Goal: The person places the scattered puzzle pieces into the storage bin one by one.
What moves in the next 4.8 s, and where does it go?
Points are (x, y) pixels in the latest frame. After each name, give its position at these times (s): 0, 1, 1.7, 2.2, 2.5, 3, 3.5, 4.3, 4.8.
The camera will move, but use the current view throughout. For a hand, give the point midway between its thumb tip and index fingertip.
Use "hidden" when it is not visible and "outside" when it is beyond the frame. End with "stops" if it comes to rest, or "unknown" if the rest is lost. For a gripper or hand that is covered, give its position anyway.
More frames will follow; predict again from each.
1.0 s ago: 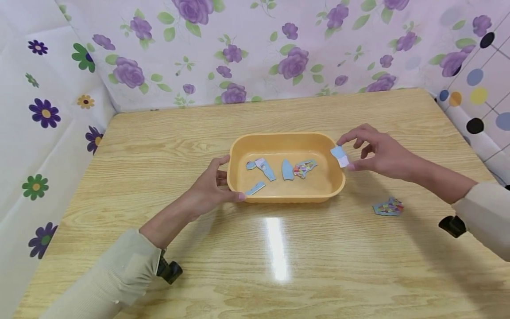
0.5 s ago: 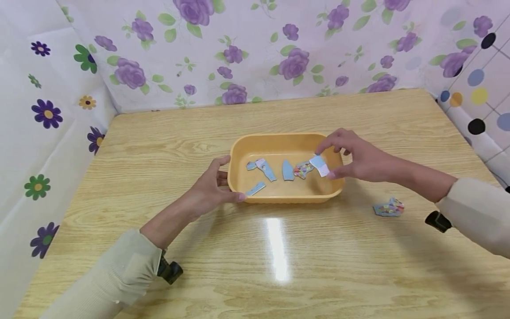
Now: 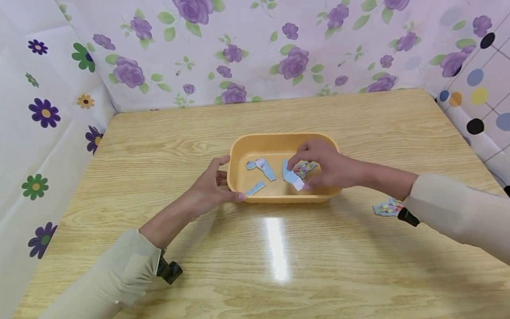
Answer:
light blue and pink puzzle piece: (294, 181) (285, 192) stops
right hand: (293, 180) (285, 174) (305, 169) (320, 169) (329, 167) (349, 166) (372, 167) (374, 191) (378, 207)

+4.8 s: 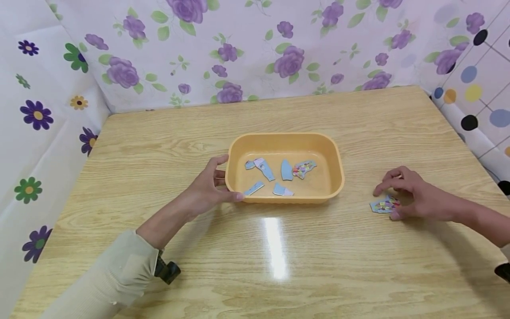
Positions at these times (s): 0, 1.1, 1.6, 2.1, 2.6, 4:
multicolored patterned puzzle piece: (385, 206) (381, 202) (379, 197) (380, 188) (376, 176) (314, 184)
right hand: (375, 205) (375, 201) (373, 197) (376, 189) (371, 176) (312, 186)

